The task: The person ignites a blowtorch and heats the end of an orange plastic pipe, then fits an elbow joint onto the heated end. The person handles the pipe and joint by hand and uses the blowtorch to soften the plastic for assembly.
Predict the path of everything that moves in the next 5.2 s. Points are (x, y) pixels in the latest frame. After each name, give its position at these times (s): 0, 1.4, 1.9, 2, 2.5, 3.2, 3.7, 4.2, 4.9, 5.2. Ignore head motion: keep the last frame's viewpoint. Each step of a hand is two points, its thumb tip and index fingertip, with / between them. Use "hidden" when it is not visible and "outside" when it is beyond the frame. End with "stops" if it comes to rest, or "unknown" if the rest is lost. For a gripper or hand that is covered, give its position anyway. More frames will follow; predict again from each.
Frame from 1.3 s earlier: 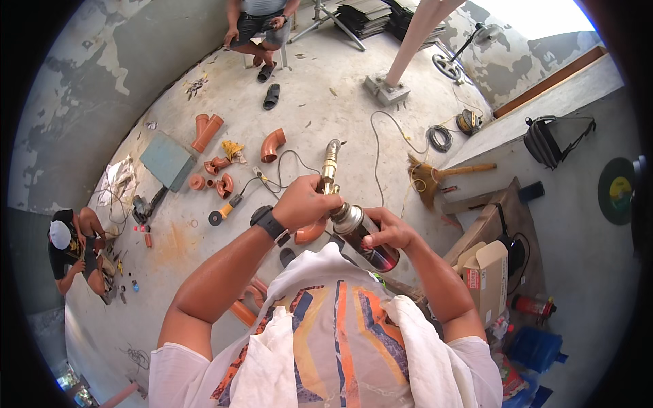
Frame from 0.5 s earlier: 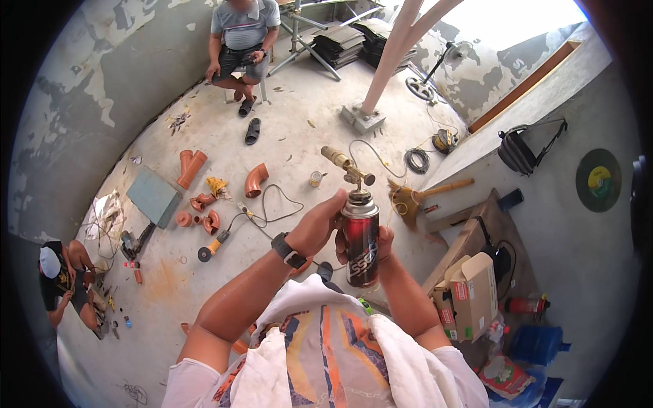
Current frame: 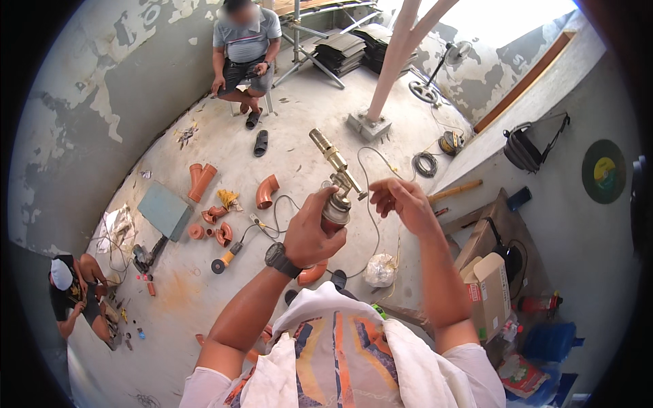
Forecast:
butane blowtorch with brass nozzle: (337, 202) (333, 232) (317, 224) (315, 228) (315, 236) (321, 237) (319, 235) (347, 164) (317, 156) (380, 120)
left hand: (342, 231)/(332, 187) (332, 257)/(330, 227) (325, 249)/(318, 217) (324, 254)/(317, 223) (321, 257)/(315, 226) (319, 251)/(320, 228) (332, 250)/(324, 224) (348, 161)/(342, 149) (329, 157)/(319, 147) (380, 127)/(384, 115)
right hand: (392, 181)/(372, 190) (335, 236)/(339, 238) (328, 225)/(336, 228) (325, 230)/(331, 230) (326, 239)/(327, 234) (327, 239)/(332, 241) (364, 226)/(364, 227) (419, 191)/(415, 197) (493, 186)/(489, 189) (518, 182)/(520, 185)

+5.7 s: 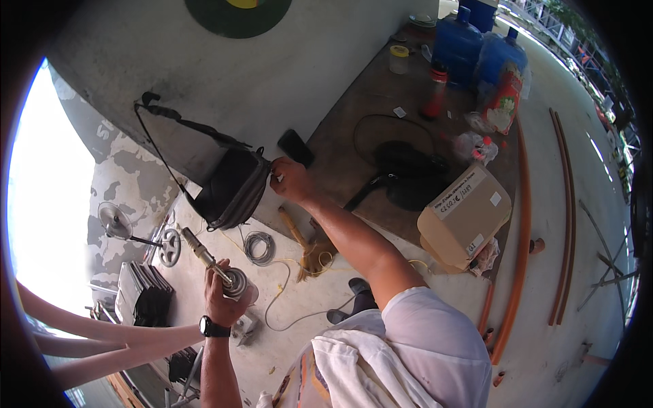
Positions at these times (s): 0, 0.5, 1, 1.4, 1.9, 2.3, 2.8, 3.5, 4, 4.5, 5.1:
butane blowtorch with brass nozzle: (231, 279) (228, 235) (224, 239) (223, 232) (226, 233) (226, 230) (226, 232) (225, 228) (238, 249) (245, 236) (261, 267)
small black lighter: hidden hidden hidden hidden hidden hidden hidden hidden (288, 198) (260, 217) (316, 238)
left hand: (246, 290)/(226, 265) (243, 244)/(224, 215) (239, 246)/(216, 218) (234, 237)/(210, 210) (239, 239)/(214, 211) (239, 235)/(215, 209) (237, 234)/(213, 208) (235, 232)/(211, 206) (254, 257)/(235, 229) (262, 244)/(245, 222) (280, 272)/(257, 255)
right hand: (274, 178)/(275, 176) (255, 214)/(255, 209) (259, 200)/(257, 197) (256, 196)/(253, 193) (240, 209)/(247, 202) (250, 210)/(249, 203) (259, 191)/(257, 172) (252, 180)/(252, 165) (278, 203)/(277, 203) (258, 216)/(259, 212) (309, 246)/(313, 236)

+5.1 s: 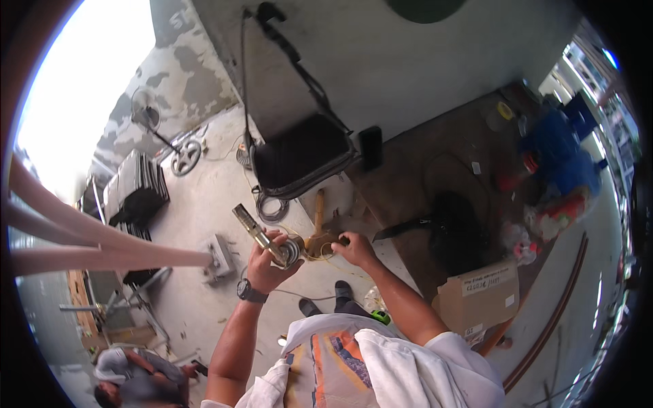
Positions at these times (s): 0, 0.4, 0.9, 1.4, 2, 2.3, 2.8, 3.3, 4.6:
butane blowtorch with brass nozzle: (283, 250) (269, 380) outside (418, 377) (433, 354) (441, 372) outside outside outside
small black lighter: (343, 241) (361, 328) (308, 387) hidden hidden hidden hidden outside outside
left hand: (297, 262)/(286, 237) (284, 373)/(262, 374) (375, 406)/outside (410, 377)/(420, 382) (420, 357)/(436, 360) (431, 375)/(445, 375) outside outside outside
right hand: (332, 245)/(340, 237) (390, 336)/(371, 343) outside unknown

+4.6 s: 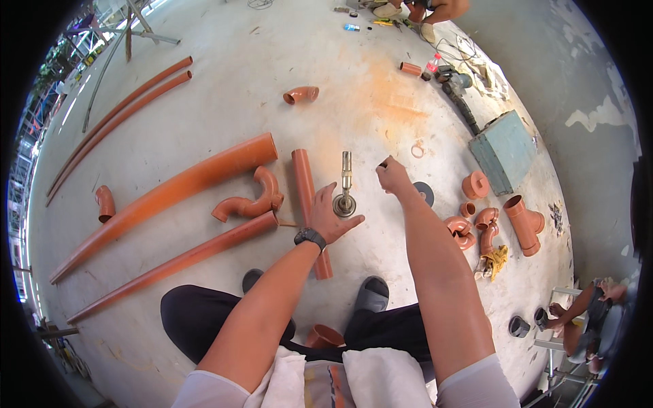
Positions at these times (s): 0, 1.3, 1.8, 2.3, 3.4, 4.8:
butane blowtorch with brass nozzle: (345, 201) (344, 199) (347, 198) (344, 201) (344, 201) (311, 167)
short straight orange pipe: (308, 212) (308, 212) (308, 212) (309, 210) (401, 162) (400, 158)
small black lighter: (385, 164) (352, 155) (420, 201) (400, 270) (403, 284) (403, 284)
left hand: (358, 214)/(334, 188) (353, 207)/(340, 220) (355, 206)/(339, 220) (331, 211)/(317, 215) (382, 199)/(367, 186) (317, 183)/(305, 166)
right hand: (375, 164)/(380, 167) (352, 146)/(348, 158) (404, 193)/(407, 200) (396, 273)/(401, 271) (407, 202)/(406, 166) (399, 176)/(414, 162)

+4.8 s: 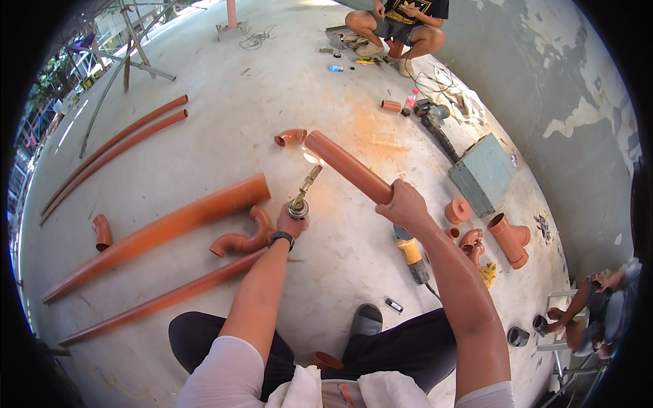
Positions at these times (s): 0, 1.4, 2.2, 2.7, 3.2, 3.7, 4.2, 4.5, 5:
short straight orange pipe: (380, 191) (382, 189) (390, 190) (394, 192) (390, 194) (386, 195) stops
left hand: (306, 220)/(294, 204) (204, 234)/(195, 236) (216, 212)/(211, 218) (215, 218)/(208, 223) stops
right hand: (381, 207)/(394, 194) (379, 204)/(389, 190) (389, 203)/(402, 184) (390, 204)/(402, 191) (384, 212)/(398, 193) stops

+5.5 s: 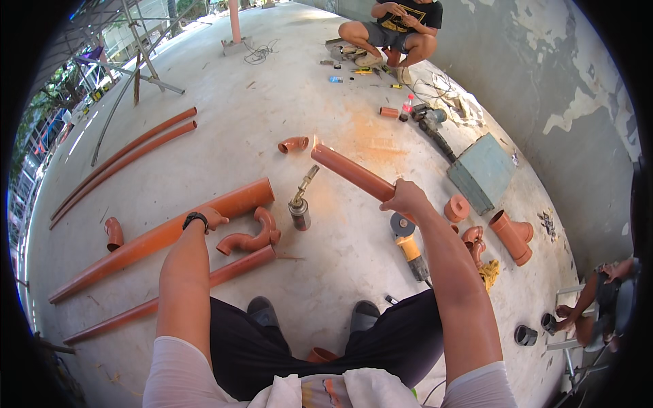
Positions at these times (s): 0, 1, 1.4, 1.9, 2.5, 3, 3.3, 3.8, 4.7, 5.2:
left hand: (229, 220)/(219, 224) (228, 222)/(220, 227) (227, 221)/(220, 222) (232, 219)/(223, 222) (230, 220)/(221, 223) (229, 221)/(220, 224) (229, 220)/(220, 224) (228, 220)/(219, 224) (370, 193)/(352, 199) (383, 184)/(383, 191)

